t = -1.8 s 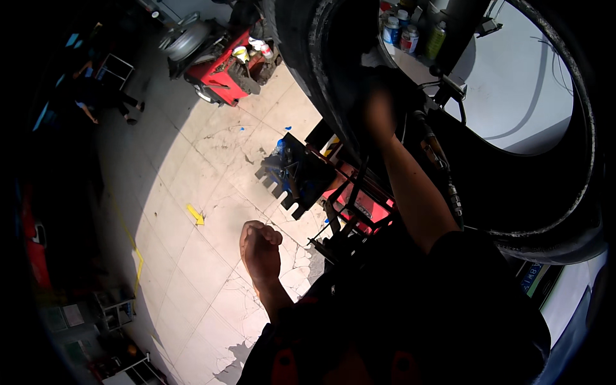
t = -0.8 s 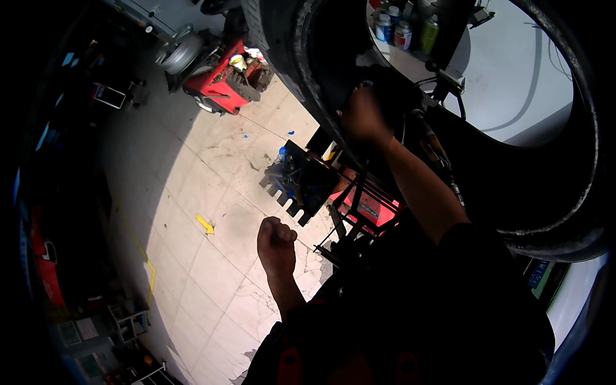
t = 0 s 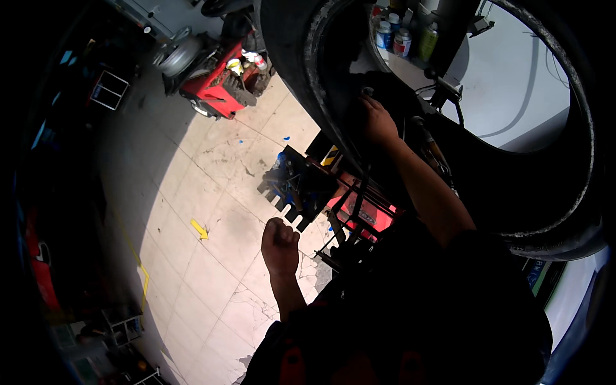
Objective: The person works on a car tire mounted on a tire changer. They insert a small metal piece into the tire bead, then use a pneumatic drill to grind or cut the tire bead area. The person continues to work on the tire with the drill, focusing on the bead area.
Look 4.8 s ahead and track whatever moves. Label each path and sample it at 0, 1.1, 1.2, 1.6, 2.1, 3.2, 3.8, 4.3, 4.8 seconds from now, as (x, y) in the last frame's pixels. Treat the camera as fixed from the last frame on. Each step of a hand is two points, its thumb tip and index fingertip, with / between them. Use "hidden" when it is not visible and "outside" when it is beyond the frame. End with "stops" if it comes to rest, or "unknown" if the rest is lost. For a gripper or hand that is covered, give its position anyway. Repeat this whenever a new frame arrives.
pneumatic grinder: (430, 149) (429, 141) (423, 137) (393, 112) (408, 104) (407, 111) (416, 116) (412, 111) (409, 109)
teal air hose: hidden hidden (448, 247) (449, 244) (450, 240) (449, 242) (456, 248) (459, 243) (461, 245)
left hand: (271, 224)/(279, 225) (411, 140)/(417, 143) (415, 133)/(423, 142) (382, 91)/(396, 104) (393, 86)/(404, 96) (389, 92)/(399, 97) (402, 99)/(411, 107) (394, 95)/(405, 99) (391, 96)/(405, 100)
right hand: (364, 117)/(362, 98) (423, 154)/(427, 147) (419, 149)/(424, 146) (393, 118)/(412, 114) (404, 103)/(407, 104) (404, 106)/(408, 114) (417, 113)/(417, 125) (410, 109)/(415, 117) (404, 109)/(411, 122)

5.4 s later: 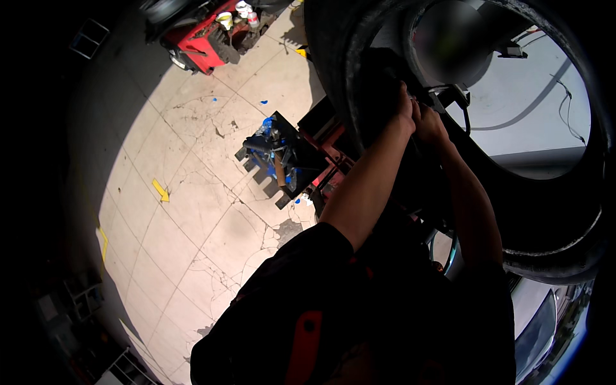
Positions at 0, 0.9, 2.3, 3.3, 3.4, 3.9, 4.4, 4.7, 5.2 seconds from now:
teal air hose: (451, 252) (455, 247) (456, 260) (460, 268) (460, 258) (459, 255) (460, 256) (461, 253) (460, 251)
left hand: (400, 81)/(411, 94) (397, 82)/(408, 92) (412, 90)/(420, 100) (401, 84)/(409, 92) (399, 78)/(407, 86) (405, 87)/(409, 89) (397, 87)/(414, 99) (399, 89)/(410, 95) (407, 93)/(416, 100)
right hand: (413, 99)/(414, 104) (407, 97)/(406, 108) (425, 106)/(419, 116) (414, 102)/(415, 111) (412, 93)/(411, 104) (415, 102)/(415, 112) (411, 103)/(408, 119) (410, 102)/(409, 120) (420, 106)/(422, 117)

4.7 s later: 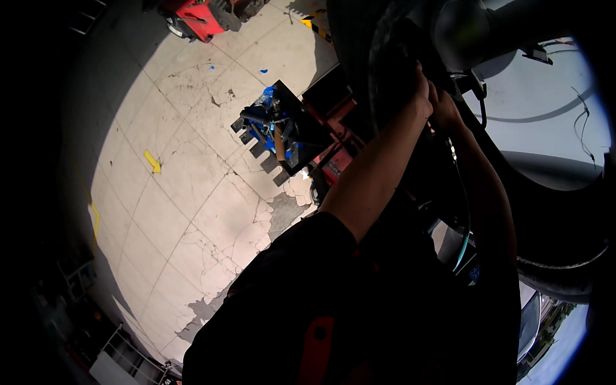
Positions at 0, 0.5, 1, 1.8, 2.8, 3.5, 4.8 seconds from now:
right hand: (427, 84)/(422, 102) (437, 90)/(436, 101) (428, 83)/(426, 106) (434, 86)/(434, 98) (432, 77)/(430, 91) stops

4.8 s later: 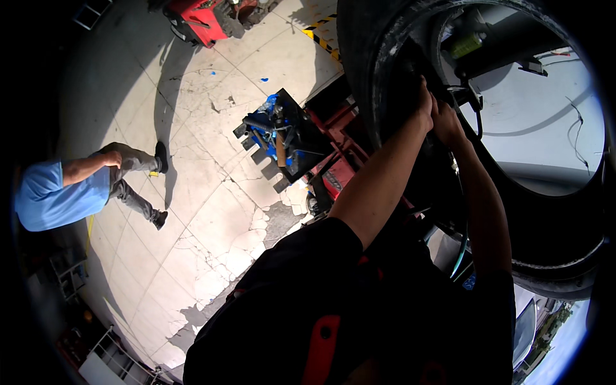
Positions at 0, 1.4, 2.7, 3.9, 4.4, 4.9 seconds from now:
pneumatic grinder: (430, 97) (444, 106) (435, 107) (429, 93) stops
teal air hose: (461, 255) (460, 271) (461, 256) (461, 255) (458, 254) (456, 257)
left hand: (421, 78)/(429, 88) (436, 90)/(441, 98) (426, 87)/(433, 101) (423, 76)/(429, 88) (421, 75)/(424, 89) (418, 73)/(420, 87)
right hand: (432, 96)/(432, 105) (448, 103)/(438, 113) (437, 104)/(434, 118) (428, 96)/(427, 99) stops

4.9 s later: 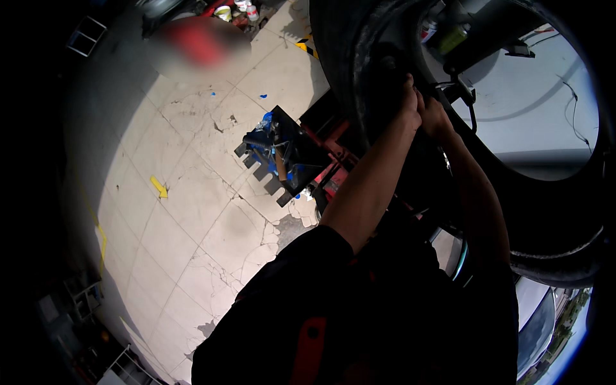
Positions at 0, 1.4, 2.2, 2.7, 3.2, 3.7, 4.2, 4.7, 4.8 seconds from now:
pneumatic grinder: (417, 93) (421, 107) (427, 100) (424, 104) (417, 97) (417, 101) (425, 106) (420, 107) (420, 111)
teal air hose: (463, 256) (466, 249) (464, 254) (464, 264) (463, 258) (464, 255) (464, 255) (460, 273) (459, 276)
left hand: (407, 76)/(411, 89) (406, 86)/(414, 95) (420, 82)/(421, 89) (416, 87)/(418, 98) (409, 78)/(411, 92) (406, 84)/(411, 94) (413, 85)/(415, 98) (416, 89)/(418, 98) (416, 93)/(418, 102)
right hand: (414, 96)/(416, 102) (421, 101)/(424, 114) (426, 95)/(428, 103) (423, 104)/(424, 112) (418, 94)/(419, 105) (418, 99)/(419, 109) (422, 101)/(422, 111) (422, 109)/(422, 106) (421, 114)/(421, 109)

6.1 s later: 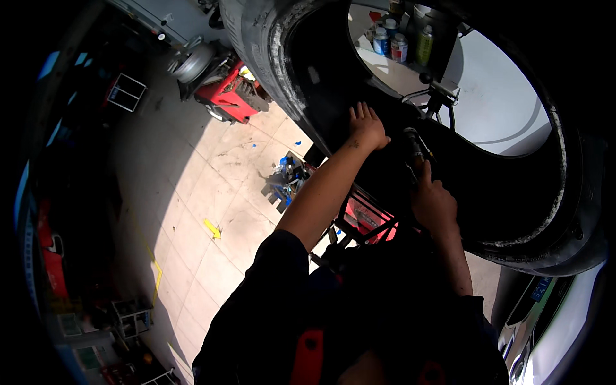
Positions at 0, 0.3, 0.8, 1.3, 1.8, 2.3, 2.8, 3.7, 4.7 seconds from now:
pneumatic grinder: (420, 160) (419, 158) (420, 156) (419, 157) (419, 157) (420, 158) (315, 264) (282, 283) (290, 172)
teal air hose: hidden hidden hidden hidden hidden hidden (421, 273) (352, 315) (390, 288)
left hand: (388, 132)/(370, 108) (394, 143)/(377, 122) (376, 127)/(363, 101) (386, 162)/(377, 158) (364, 223)/(365, 198) (352, 213)/(355, 207) (285, 248)/(329, 228) (254, 253)/(266, 255) (302, 159)/(298, 172)
right hand: (414, 189)/(431, 162) (414, 190)/(430, 161) (416, 191)/(431, 162) (370, 125)/(369, 103) (344, 132)/(368, 115) (415, 183)/(432, 161) (337, 300)/(347, 257) (340, 318)/(340, 308) (386, 283)/(389, 277)

